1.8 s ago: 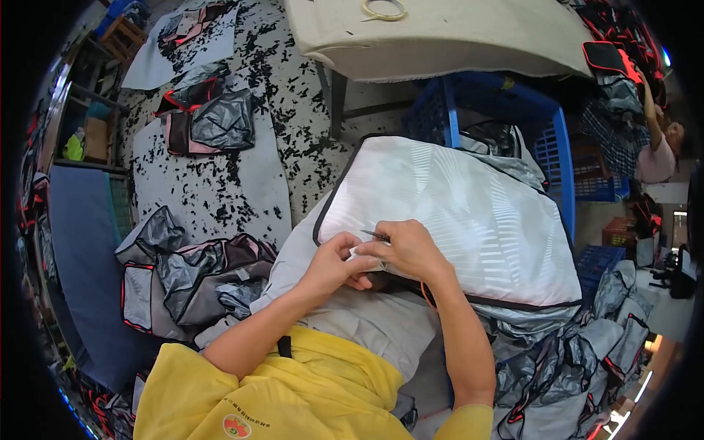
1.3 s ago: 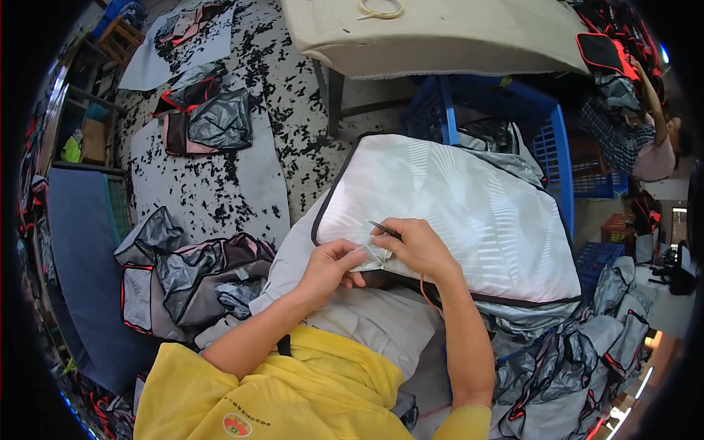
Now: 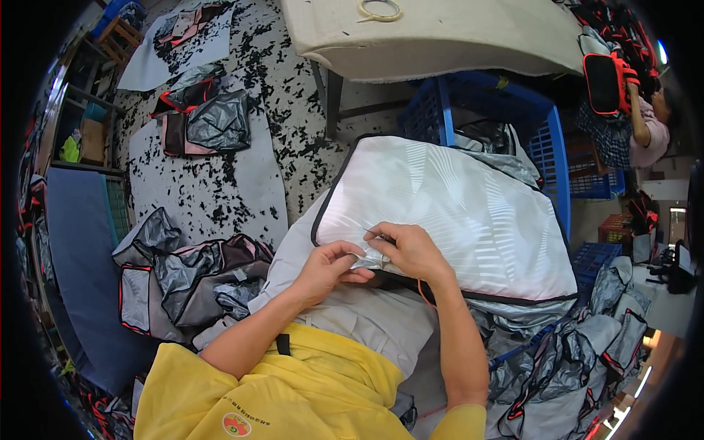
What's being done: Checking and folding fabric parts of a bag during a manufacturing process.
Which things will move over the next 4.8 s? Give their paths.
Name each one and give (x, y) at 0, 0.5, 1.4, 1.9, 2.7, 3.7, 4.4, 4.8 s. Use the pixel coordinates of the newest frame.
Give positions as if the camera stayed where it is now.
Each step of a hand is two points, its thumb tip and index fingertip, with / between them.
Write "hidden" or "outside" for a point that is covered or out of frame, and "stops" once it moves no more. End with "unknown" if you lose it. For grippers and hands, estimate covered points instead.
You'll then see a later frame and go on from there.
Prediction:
pink, white and silver fabric bag with black trim: (449, 219) (449, 219) (449, 220) (450, 221) (450, 221) (452, 221) (457, 229) (459, 237)
small thread snips on an orange cord: (381, 235) (381, 237) (378, 237) (379, 236) (379, 233) (389, 239) outside outside
left hand: (355, 253)/(362, 253) (361, 254)/(362, 257) (366, 260)/(367, 263) (363, 261)/(366, 260) (366, 260)/(360, 264) (366, 259)/(364, 261) (352, 248)/(347, 257) (349, 246)/(343, 255)
right hand: (376, 244)/(372, 238) (378, 244)/(372, 238) (373, 247)/(371, 238) (374, 247)/(370, 238) (365, 251)/(369, 237) (379, 255)/(378, 241) outside outside/(550, 431)

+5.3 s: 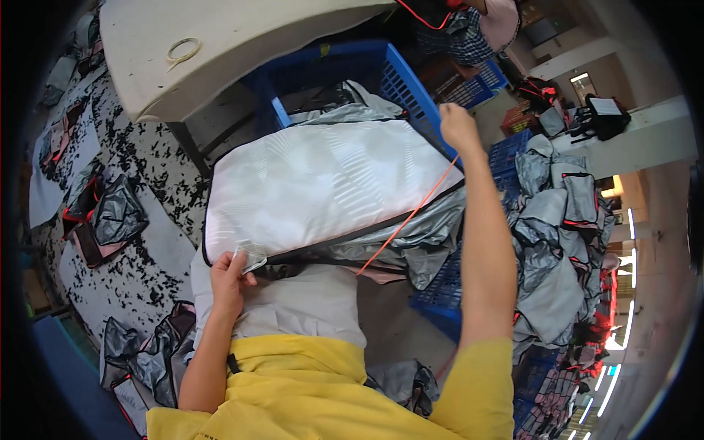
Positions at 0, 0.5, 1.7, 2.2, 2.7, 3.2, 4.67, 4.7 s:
pink, white and silver fabric bag with black trim: (336, 192) (306, 193) (374, 241) (400, 249) (319, 171) (281, 205) (293, 246) (296, 242)
small thread snips on an orange cord: hidden hidden (486, 300) (490, 309) (493, 286) (496, 245) (463, 307) (465, 310)
left hand: (241, 252)/(241, 264) (256, 268)/(260, 275) (222, 146)/(225, 143) (316, 156)/(320, 150) (266, 278)/(277, 265) (251, 310)/(254, 299) (300, 273)/(279, 266) (299, 273)/(279, 268)
right hand: (441, 103)/(442, 111) (426, 147)/(435, 154) (489, 293)/(476, 297) (491, 304)/(480, 303) (423, 255)/(413, 260) (465, 254)/(473, 242) (456, 295)/(455, 300) (457, 296)/(455, 301)

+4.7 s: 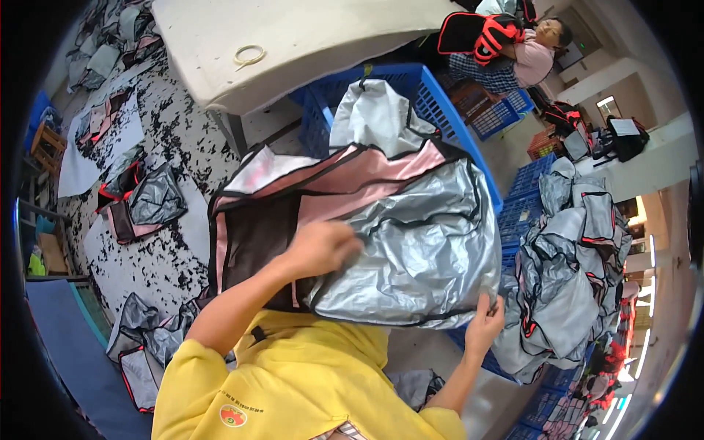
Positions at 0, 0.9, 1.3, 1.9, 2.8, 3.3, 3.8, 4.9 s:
pink, white and silver fabric bag with black trim: (357, 225) (383, 236) (377, 233) (367, 235) (340, 238) (344, 235) (346, 229) (343, 246)
small thread snips on an orange cord: (492, 308) (505, 249) (507, 227) (461, 252) (361, 298) (364, 291) (367, 292) (450, 190)
left hand: (360, 247)/(342, 243) (299, 268)/(295, 273) (290, 270)/(286, 278) (301, 289)/(297, 285) (311, 288)/(298, 283) (300, 280)/(302, 282) (247, 236)/(237, 211) (244, 212)/(252, 215)
right hand: (486, 293)/(483, 300) (499, 233)/(507, 234) (499, 215)/(500, 233) (497, 231)/(496, 232) (363, 301)/(349, 291) (366, 294)/(355, 286) (361, 299)/(358, 287) (408, 228)/(410, 206)

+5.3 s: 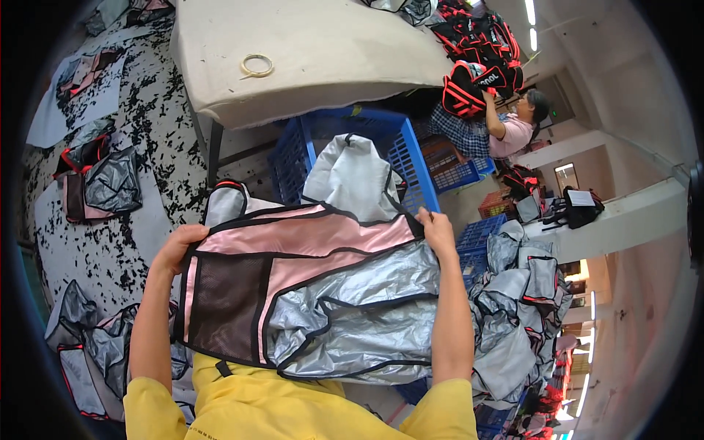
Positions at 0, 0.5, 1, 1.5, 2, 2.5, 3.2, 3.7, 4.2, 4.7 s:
pink, white and silver fabric bag with black trim: (313, 280) (318, 272) (404, 216) (337, 231) (346, 232) (344, 237) (347, 242) (364, 244) (349, 238) (342, 234)
small thread snips on an orange cord: (430, 217) (444, 247) (509, 284) (417, 298) (429, 302) (470, 314) (436, 343) (462, 322) (465, 323) (453, 312)
left hand: (207, 229)/(210, 236) (205, 219)/(212, 223) (210, 187)/(217, 177) (221, 217)/(220, 212) (323, 270)/(342, 267) (311, 284)/(331, 278) (360, 280)/(358, 267) (430, 149)/(429, 145) (394, 244)/(387, 254) (322, 221)/(323, 240)
right hand: (421, 208)/(420, 218) (430, 239)/(433, 244) (504, 269)/(504, 272) (410, 290)/(412, 291) (423, 292)/(424, 289) (466, 297)/(462, 296) (428, 328)/(432, 326) (455, 306)/(452, 306) (459, 306)/(456, 304) (444, 295)/(441, 298)

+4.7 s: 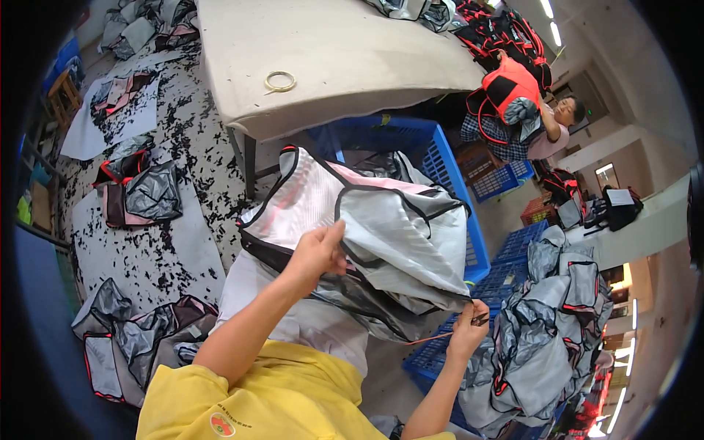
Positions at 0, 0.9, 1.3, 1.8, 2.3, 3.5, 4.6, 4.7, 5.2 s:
pink, white and silver fabric bag with black trim: (363, 236) (351, 243) (361, 243) (353, 241) (366, 243) (360, 241) (368, 243) (371, 245) (382, 249)
small thread snips on an orange cord: (480, 319) (452, 325) (443, 325) (423, 336) (406, 341) (441, 317) hidden hidden hidden
left hand: (341, 224)/(342, 242) (307, 291)/(306, 304) (332, 294)/(327, 287) (283, 326)/(295, 315) (340, 274)/(336, 260) (385, 316)/(391, 306) (346, 270)/(330, 277) (344, 270)/(330, 277) (359, 235)/(343, 242)
right hand: (470, 302)/(468, 304) (440, 313)/(440, 311) (433, 310)/(435, 309) (417, 327)/(417, 321) (405, 340)/(405, 328) (433, 312)/(443, 299) (370, 293)/(374, 276) (372, 293)/(372, 278) (368, 304)/(366, 291)

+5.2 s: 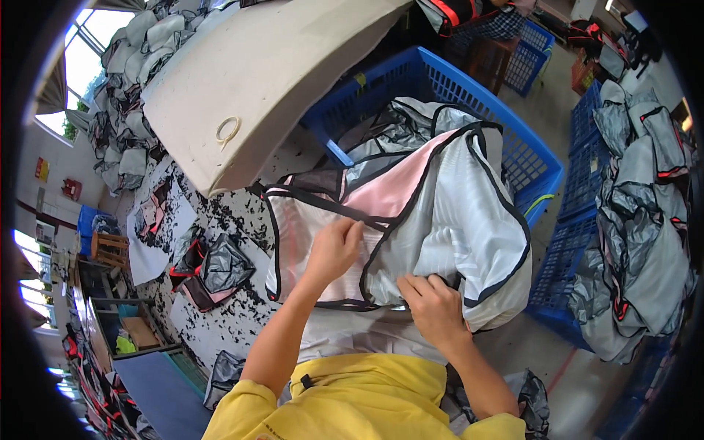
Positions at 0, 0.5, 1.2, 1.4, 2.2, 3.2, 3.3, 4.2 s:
pink, white and silver fabric bag with black trim: (401, 225) (398, 228) (398, 235) (394, 233) (384, 243) (384, 223) (385, 226) (381, 221)
small thread snips on an orange cord: hidden hidden hidden hidden (541, 145) hidden hidden (514, 241)
left hand: (366, 225)/(357, 239) (367, 237)/(366, 246) (340, 227)/(329, 217) (309, 221)/(290, 191) (314, 322)/(310, 320) (299, 298)/(294, 297) (299, 298)/(292, 294) (376, 229)/(381, 218)
right hand: (411, 294)/(403, 281) (410, 297)/(397, 281) (445, 311)/(426, 295) (441, 307)/(422, 291) (521, 150)/(554, 153) (532, 244)/(525, 248) (534, 248)/(525, 249) (517, 236)/(516, 228)

